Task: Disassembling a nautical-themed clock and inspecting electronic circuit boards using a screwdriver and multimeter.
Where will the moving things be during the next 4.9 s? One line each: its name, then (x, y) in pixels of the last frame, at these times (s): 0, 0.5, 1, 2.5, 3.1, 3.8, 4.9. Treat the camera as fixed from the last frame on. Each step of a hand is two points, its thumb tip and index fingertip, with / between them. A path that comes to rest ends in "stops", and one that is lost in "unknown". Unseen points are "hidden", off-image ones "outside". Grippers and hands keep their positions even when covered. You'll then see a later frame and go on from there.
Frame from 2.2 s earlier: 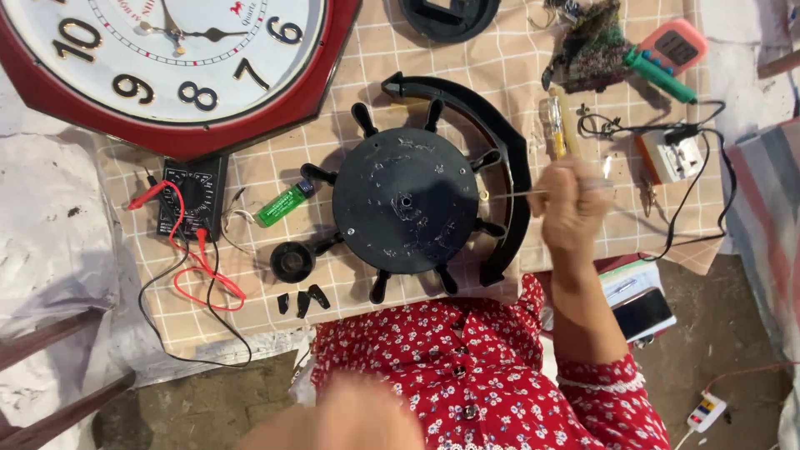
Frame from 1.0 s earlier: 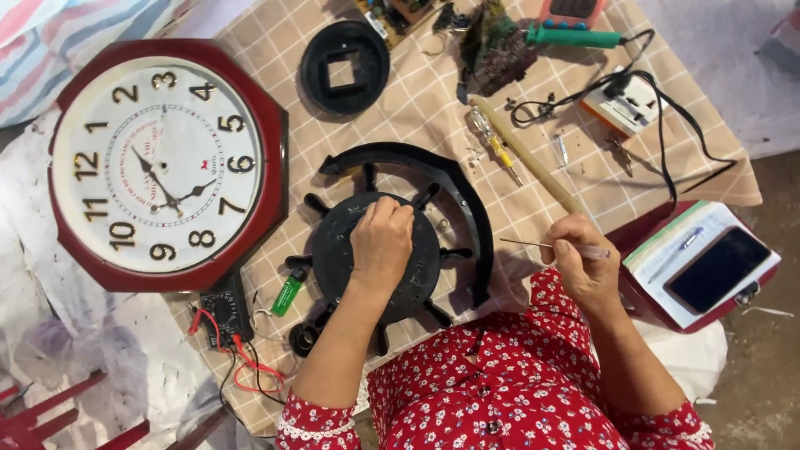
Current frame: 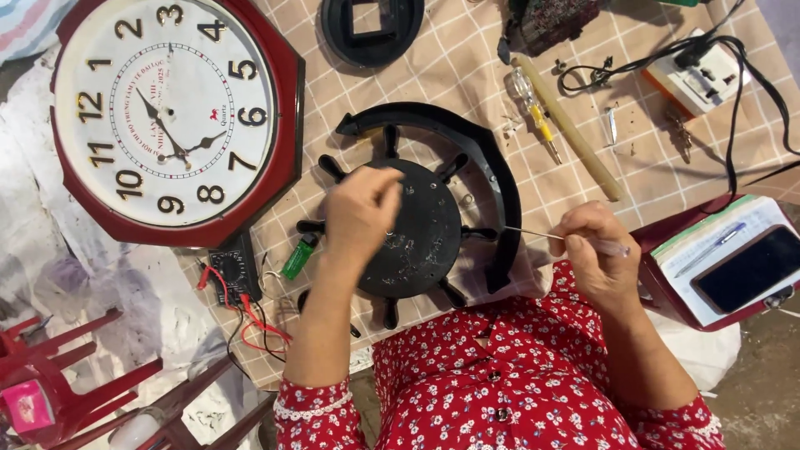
small red and clear screwdriver: (575, 240) (493, 198) (542, 194) (451, 197) (414, 197) (429, 195) (412, 195)
left hand: (397, 188)/(403, 177) (442, 206)/(421, 165) (437, 211)/(419, 165) (357, 172)/(354, 172) (355, 169)/(354, 173) (404, 233)/(386, 185) (431, 211)/(405, 186)
right hand: (569, 236)/(561, 229) (483, 201)/(480, 188) (516, 189)/(513, 176) (440, 197)/(435, 189) (409, 196)/(404, 191) (406, 193)/(397, 189) (420, 192)/(412, 194)

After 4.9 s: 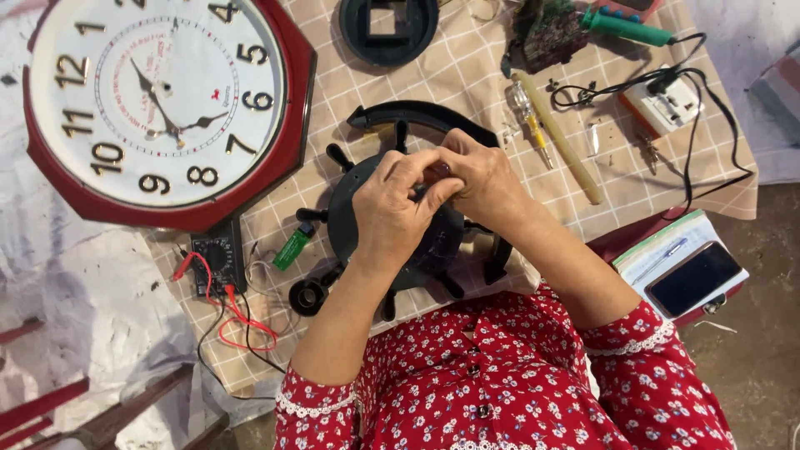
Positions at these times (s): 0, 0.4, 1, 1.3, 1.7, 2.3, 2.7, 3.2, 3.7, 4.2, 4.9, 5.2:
small red and clear screwdriver: (438, 170) hidden hidden hidden hidden hidden hidden hidden hidden hidden hidden (449, 157)
left hand: (460, 181)/(439, 156) (441, 173)/(450, 164) (458, 170)/(474, 155) (462, 173)/(466, 160) (464, 184)/(477, 173) (460, 174)/(467, 170) (465, 174)/(464, 163) (464, 174)/(471, 147) (466, 175)/(478, 163) (458, 172)/(466, 154) (467, 172)/(474, 157) (454, 165)/(460, 141)
right hand: (439, 172)/(432, 172) (446, 180)/(443, 178) (446, 177)/(449, 178) (450, 179)/(453, 178) (447, 181)/(454, 181) (441, 181)/(441, 179) (444, 181)/(442, 175) (446, 181)/(445, 179) (442, 181)/(447, 183) (440, 176)/(444, 177) (446, 179)/(445, 177) (467, 160)/(457, 153)

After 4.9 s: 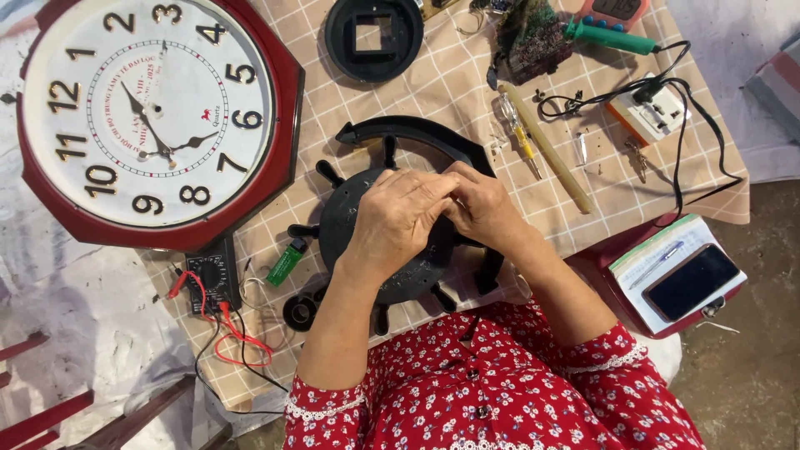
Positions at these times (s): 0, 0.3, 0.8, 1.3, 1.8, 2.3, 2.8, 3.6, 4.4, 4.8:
ship-wheel anchor clock: (388, 235) (388, 235) (388, 235) (394, 237) (387, 243) (397, 255) (426, 190) (394, 228) (341, 222) (341, 213)
small red and clear screwdriver: hidden (439, 177) (394, 178) hidden hidden hidden hidden hidden hidden hidden
left hand: (454, 195)/(461, 180) (442, 188)/(447, 165) (391, 180)/(398, 170) (355, 222)/(336, 203) (348, 224)/(323, 210) (334, 239)/(320, 228) (270, 252)/(319, 246) (296, 279)/(302, 277) (273, 296)/(284, 264) (266, 288)/(277, 253)
right hand: (437, 198)/(436, 195) (457, 179)/(447, 172) (507, 189)/(505, 169) (489, 214)/(503, 160) (505, 218)/(539, 152) (509, 230)/(515, 153) (517, 386)/(497, 350) (505, 304)/(492, 286) (744, 182)/(755, 173) outside

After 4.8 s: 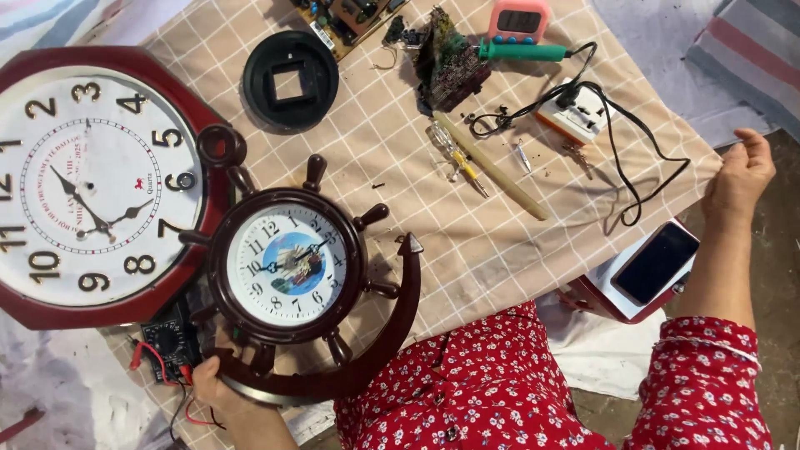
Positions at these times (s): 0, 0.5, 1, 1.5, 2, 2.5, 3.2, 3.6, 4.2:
ship-wheel anchor clock: (286, 266) (254, 194) (209, 225) (328, 212) (313, 221) (252, 213) (338, 208) (338, 208) (347, 226)
small red and clear screwdriver: hidden hidden (244, 375) hidden hidden hidden (386, 152) (430, 159) (446, 160)
left hand: (215, 359)/(225, 319) (176, 289)/(198, 277) (135, 319)/(158, 298) (273, 290)/(276, 256) (271, 308)/(263, 289) (262, 304)/(300, 258) (298, 227)/(274, 217) (290, 229)/(268, 216) (300, 248)/(266, 231)
right hand: (737, 147)/(734, 134) (467, 318)/(463, 307) (395, 373)/(392, 367) (433, 362)/(409, 371) (433, 280)/(411, 283) (356, 304)/(340, 278) (441, 158)/(440, 162) (464, 166)/(461, 165) (490, 150)/(484, 149)

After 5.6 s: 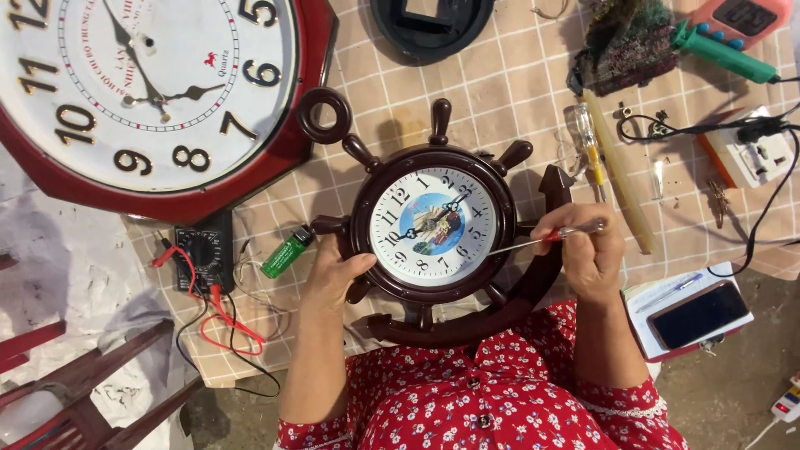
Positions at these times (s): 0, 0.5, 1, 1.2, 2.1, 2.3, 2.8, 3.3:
small red and clear screwdriver: (555, 235) (533, 101) (409, 74) stops
dark dirty cleaning rag: (628, 45) (628, 45) outside (458, 211) (387, 188) (351, 255) (361, 179) (526, 210)
left hand: (381, 259)/(374, 223) (377, 265)/(377, 220) (372, 267)/(372, 219) (375, 258)/(369, 216) (358, 256)/(357, 232) (335, 236)/(356, 211) (365, 265)/(362, 239) (374, 264)/(371, 233)
right hand: (583, 226)/(576, 225) (586, 127)/(560, 126) (744, 13)/outside (473, 226)/(460, 207) (395, 227)/(382, 214) (377, 271)/(363, 267) (378, 196)/(349, 197) (520, 236)/(507, 233)

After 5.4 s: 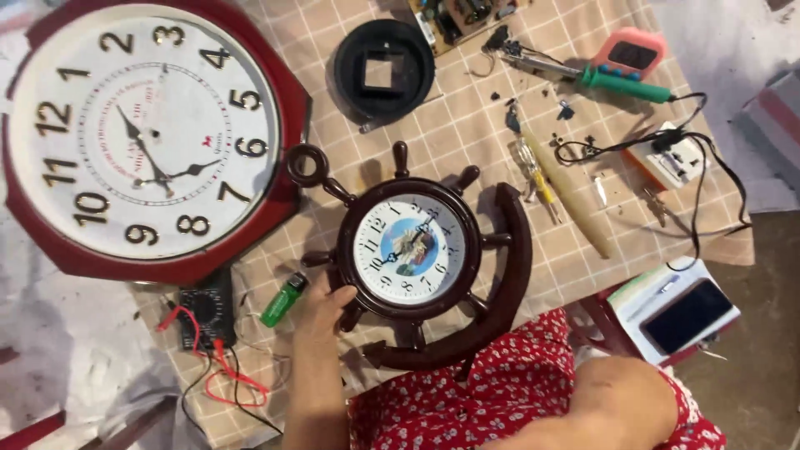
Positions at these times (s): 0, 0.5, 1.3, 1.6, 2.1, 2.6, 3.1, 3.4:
ship-wheel anchor clock: (409, 251) (418, 250) (374, 236) (171, 132) (189, 133) (201, 128) stops
dark dirty cleaning rag: hidden (411, 231) (673, 237) (521, 241) (471, 257) (494, 247) (492, 250) (499, 250)
left hand: (373, 278)/(361, 249) (358, 285)/(352, 258) (318, 296)/(295, 265) (157, 200)/(144, 197) (177, 192)/(158, 198) (335, 172)/(312, 152) (418, 111)/(434, 94) (425, 102)/(424, 100)
right hand: outside/(510, 443) (422, 230)/(399, 211) (671, 258)/(661, 276) (529, 287)/(515, 252) (477, 284)/(464, 282) (497, 281)/(484, 276) (494, 284)/(488, 265) (498, 279)/(489, 267)

